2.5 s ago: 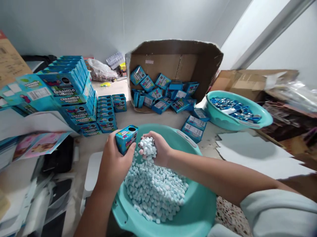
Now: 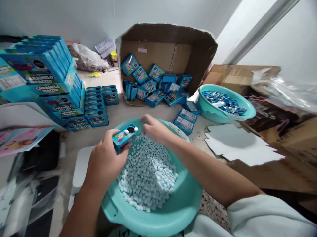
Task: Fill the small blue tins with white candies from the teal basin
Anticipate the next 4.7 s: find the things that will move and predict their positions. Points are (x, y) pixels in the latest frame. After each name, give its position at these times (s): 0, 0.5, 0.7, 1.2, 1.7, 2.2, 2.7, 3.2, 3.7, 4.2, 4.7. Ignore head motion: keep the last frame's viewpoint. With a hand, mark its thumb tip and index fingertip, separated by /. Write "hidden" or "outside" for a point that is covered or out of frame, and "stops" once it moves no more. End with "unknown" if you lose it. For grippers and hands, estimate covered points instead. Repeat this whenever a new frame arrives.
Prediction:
small blue tin: (124, 138) (122, 135) (123, 136) (123, 134) (132, 144) (138, 151) (137, 154) (134, 153) (127, 145) stops
handful of white candies: hidden hidden hidden (133, 170) (154, 135) (156, 134) (156, 137) (148, 143) hidden hidden hidden
left hand: (126, 143)/(118, 133) (123, 140)/(114, 132) (123, 142)/(115, 132) (123, 141)/(115, 132) (128, 150)/(128, 142) (133, 155)/(135, 145) (136, 158)/(137, 147) (138, 155)/(134, 147) (131, 147)/(127, 137) stops
right hand: (142, 126)/(137, 123) (140, 210)/(129, 186) (135, 195)/(135, 188) (128, 153)/(121, 162) (155, 120)/(152, 124) (160, 119)/(158, 122) (161, 114)/(161, 129) (151, 119)/(138, 130) (135, 141)/(131, 140) (141, 137)/(134, 141) (137, 133)/(135, 133)

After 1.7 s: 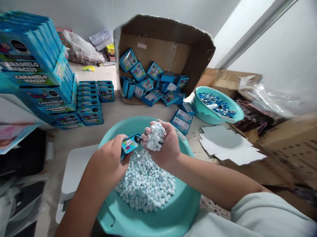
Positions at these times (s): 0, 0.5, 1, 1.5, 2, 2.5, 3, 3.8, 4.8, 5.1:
small blue tin: (130, 145) (136, 152) (136, 156) (131, 154) (125, 146) (126, 144) (126, 145) (122, 136) (129, 147) (128, 146)
handful of white candies: (155, 136) (158, 135) (158, 138) (154, 146) hidden hidden hidden hidden hidden hidden
left hand: (126, 151)/(127, 142) (131, 157)/(134, 146) (136, 160)/(136, 148) (137, 157)/(132, 147) (130, 148)/(126, 137) (129, 148)/(128, 139) (130, 148)/(126, 138) (124, 141)/(117, 130) (130, 150)/(129, 140) (130, 149)/(128, 139)
right hand: (157, 120)/(154, 124) (163, 119)/(161, 122) (165, 114)/(165, 129) (158, 120)/(141, 131) (135, 142)/(131, 141) (141, 137)/(134, 142) (137, 133)/(135, 133) (129, 198)/(113, 178) (138, 150)/(139, 141) (136, 151)/(136, 135)

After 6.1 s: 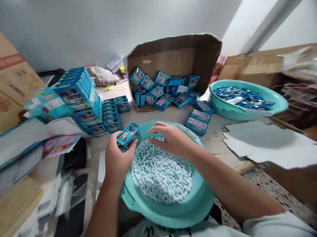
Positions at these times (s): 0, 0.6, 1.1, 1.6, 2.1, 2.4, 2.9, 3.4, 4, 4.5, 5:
small blue tin: (128, 137) (102, 155) stops
small blue tin: (196, 126) (196, 126) (196, 126) (196, 126) (196, 126) (196, 126) (196, 126) (196, 126) (207, 124) (146, 135) (136, 126)
teal basin of white candies: (166, 174) (166, 174) (166, 174) (169, 156) (170, 151) (172, 151) (167, 157) (161, 144) (163, 150) stops
left hand: (136, 139)/(124, 133) (108, 158)/(97, 148) (93, 190)/(92, 187) (156, 182)/(155, 192) (153, 185)/(136, 169) (157, 193)/(147, 186) (145, 189)/(138, 186) (139, 178)/(135, 174) (123, 175)/(123, 164) (147, 135)/(137, 124) (140, 131)/(130, 122)
right hand: (148, 140)/(148, 136) (162, 132)/(157, 126) (192, 135)/(190, 127) (192, 130)/(192, 118) (193, 121)/(185, 121) (201, 133)/(195, 123) (195, 141)/(190, 131) (188, 129)/(181, 125) (200, 133)/(209, 114) (158, 139)/(143, 117) (142, 147)/(137, 144)

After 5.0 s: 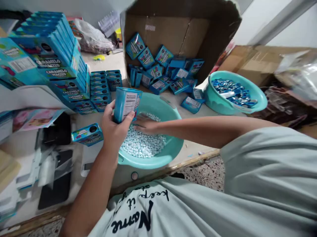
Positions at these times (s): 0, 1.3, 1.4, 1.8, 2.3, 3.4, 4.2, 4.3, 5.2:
small blue tin: (127, 105) (124, 104) (122, 105) (143, 123) (135, 123) (135, 122) (129, 116) (128, 112) (126, 109)
handful of white candies: hidden (137, 128) (141, 122) (159, 100) (147, 104) (144, 105) hidden hidden hidden
left hand: (131, 112)/(121, 101) (127, 113)/(117, 106) (125, 115)/(115, 104) (137, 130)/(142, 118) (138, 130)/(141, 122) (138, 128)/(140, 124) (135, 122)/(135, 110) (131, 120)/(131, 109) (129, 120)/(125, 107)
right hand: (131, 128)/(126, 125) (134, 118)/(127, 119) (139, 110)/(134, 111) (159, 87)/(157, 86) (151, 88)/(148, 95) (147, 90)/(144, 101) (144, 91)/(142, 98) (138, 104)/(137, 109) (144, 104)/(138, 104)

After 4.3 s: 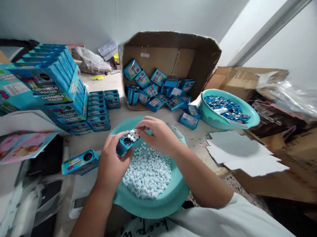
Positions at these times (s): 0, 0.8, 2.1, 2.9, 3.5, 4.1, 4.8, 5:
small blue tin: (126, 144) (123, 139) (121, 137) (144, 162) (144, 163) (144, 163) (142, 161) (141, 162)
left hand: (129, 145)/(129, 133) (127, 144)/(122, 131) (122, 145)/(119, 132) (139, 168)/(148, 155) (138, 169)/(147, 153) (140, 169)/(148, 154) (140, 166)/(147, 153) (139, 165)/(145, 151)
right hand: (136, 129)/(136, 133) (143, 127)/(136, 127) unknown

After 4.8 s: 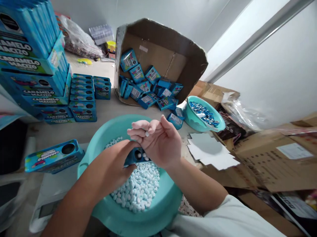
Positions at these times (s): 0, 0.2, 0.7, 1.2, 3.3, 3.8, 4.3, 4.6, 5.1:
small blue tin: (136, 156) (135, 157) (124, 139) (126, 143) (132, 130) (138, 140) (147, 129) (155, 122) (157, 124)
left hand: (134, 161)/(141, 148) (133, 159)/(139, 146) (125, 145)/(125, 131) (126, 146)/(132, 134) (136, 146)/(120, 111) (142, 148)/(114, 107) unknown
right hand: (164, 110)/(149, 136) (178, 114)/(135, 140) (140, 131)/(136, 129) (138, 136)/(130, 140) unknown

